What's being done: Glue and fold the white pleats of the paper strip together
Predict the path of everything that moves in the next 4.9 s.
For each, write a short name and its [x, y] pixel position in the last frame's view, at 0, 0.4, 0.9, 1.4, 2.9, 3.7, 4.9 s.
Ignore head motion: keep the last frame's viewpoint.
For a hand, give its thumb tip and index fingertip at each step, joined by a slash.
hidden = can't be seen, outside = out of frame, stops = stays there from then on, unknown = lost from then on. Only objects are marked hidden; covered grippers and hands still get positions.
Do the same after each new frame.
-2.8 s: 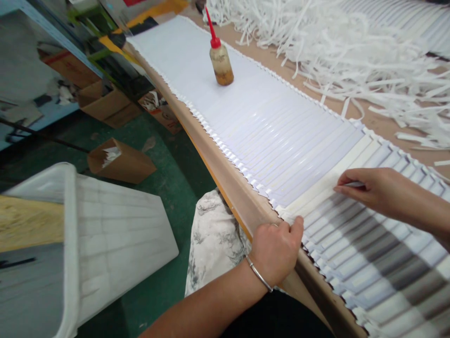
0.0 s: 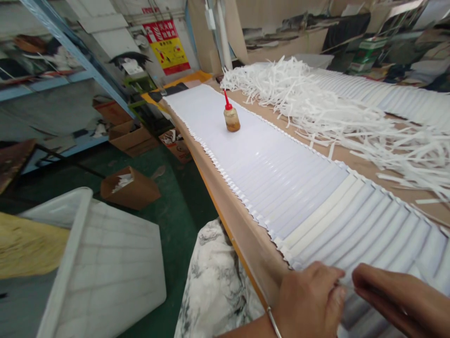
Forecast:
white paper strip: [380, 296] [353, 261] [341, 235] [341, 232] [322, 213] [318, 212] [322, 217]
white paper strip: hidden hidden hidden hidden hidden [381, 160] [367, 244]
left hand: [345, 296]/[347, 279] [303, 272]/[306, 284] [284, 267]/[291, 264] [286, 265]/[292, 243] [273, 263]/[288, 246] [278, 258]/[290, 244] [332, 276]/[327, 254]
right hand: [359, 294]/[364, 296] [311, 260]/[319, 267] [303, 236]/[307, 240] [300, 236]/[305, 238] [351, 176]/[358, 181] [377, 163]/[372, 159] [353, 267]/[349, 275]

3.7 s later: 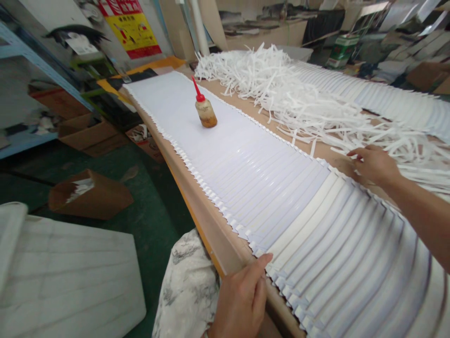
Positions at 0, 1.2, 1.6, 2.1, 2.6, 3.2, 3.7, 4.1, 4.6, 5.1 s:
white paper strip: [359, 157] [352, 252] [335, 258] [304, 232] [301, 227] [304, 215] [303, 204] [302, 206] stops
left hand: [260, 276]/[273, 258] [318, 296]/[312, 267] [297, 266]/[308, 274] [263, 276]/[270, 276] [263, 274]/[270, 252] [264, 270]/[269, 245] [256, 271]/[267, 246] [255, 271]/[267, 247] [252, 271]/[266, 246] [251, 270]/[265, 246]
right hand: [355, 160]/[351, 156] [338, 276]/[334, 286] [311, 264]/[305, 254] [280, 247]/[288, 251] [278, 237]/[284, 239] [303, 212]/[312, 213] [316, 187]/[323, 188] [315, 185]/[322, 187] [326, 172]/[330, 175] [333, 168]/[335, 168]

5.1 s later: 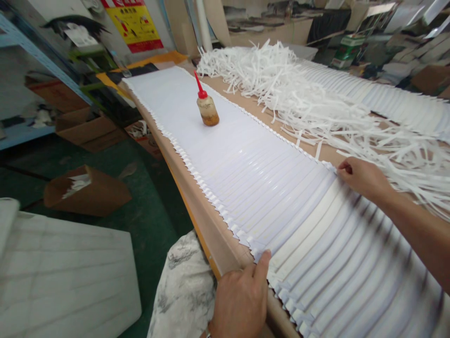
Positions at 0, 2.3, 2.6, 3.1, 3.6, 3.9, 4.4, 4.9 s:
white paper strip: hidden [363, 276] [331, 234] [313, 215] [312, 212] [313, 212] [313, 210] [307, 203]
left hand: [252, 279]/[267, 253] [313, 305]/[317, 327] [287, 284]/[286, 298] [258, 272]/[264, 277] [259, 274]/[267, 263] [262, 270]/[268, 249] [264, 262]/[268, 238] [259, 264]/[266, 239]
right hand: [338, 172]/[341, 172] [324, 306]/[320, 306] [297, 271]/[302, 273] [280, 231]/[286, 234] [281, 227]/[287, 229] [282, 227]/[287, 229] [283, 224]/[290, 226] [316, 187]/[322, 187]

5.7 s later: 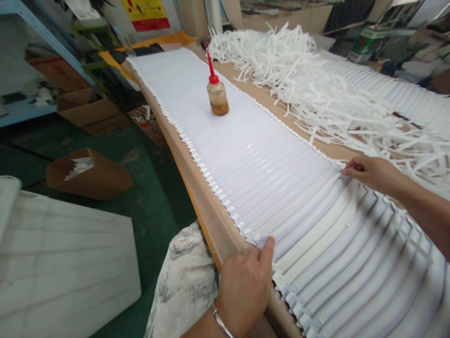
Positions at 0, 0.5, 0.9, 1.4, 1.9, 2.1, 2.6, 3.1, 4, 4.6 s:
white paper strip: [353, 195] [353, 195] [360, 194] [421, 232] [370, 328] [344, 332] [279, 260] [264, 243] [296, 207] [293, 205]
left hand: [258, 262]/[271, 239] [257, 262]/[271, 240] [258, 261]/[270, 240] [277, 283]/[289, 269] [301, 292]/[308, 300] [292, 284]/[300, 295] [263, 256]/[266, 265] [254, 262]/[262, 252] [254, 255]/[263, 234] [249, 255]/[261, 235]
right hand: [341, 171]/[347, 174] [337, 171]/[343, 175] [362, 184]/[354, 184] [377, 201]/[373, 200] unknown

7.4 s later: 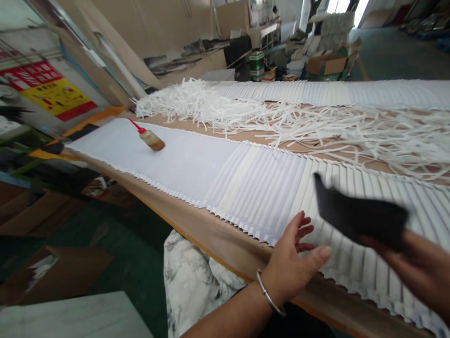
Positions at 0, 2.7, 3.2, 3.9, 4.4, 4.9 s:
folded black smoothing pad: hidden [246, 177] [225, 194] [241, 203] [250, 214] [288, 163]
left hand: [326, 253]/[312, 223] [244, 230]/[242, 213] [222, 219]/[221, 204] [242, 233]/[242, 218] [238, 234]/[240, 219] [275, 251]/[276, 236]

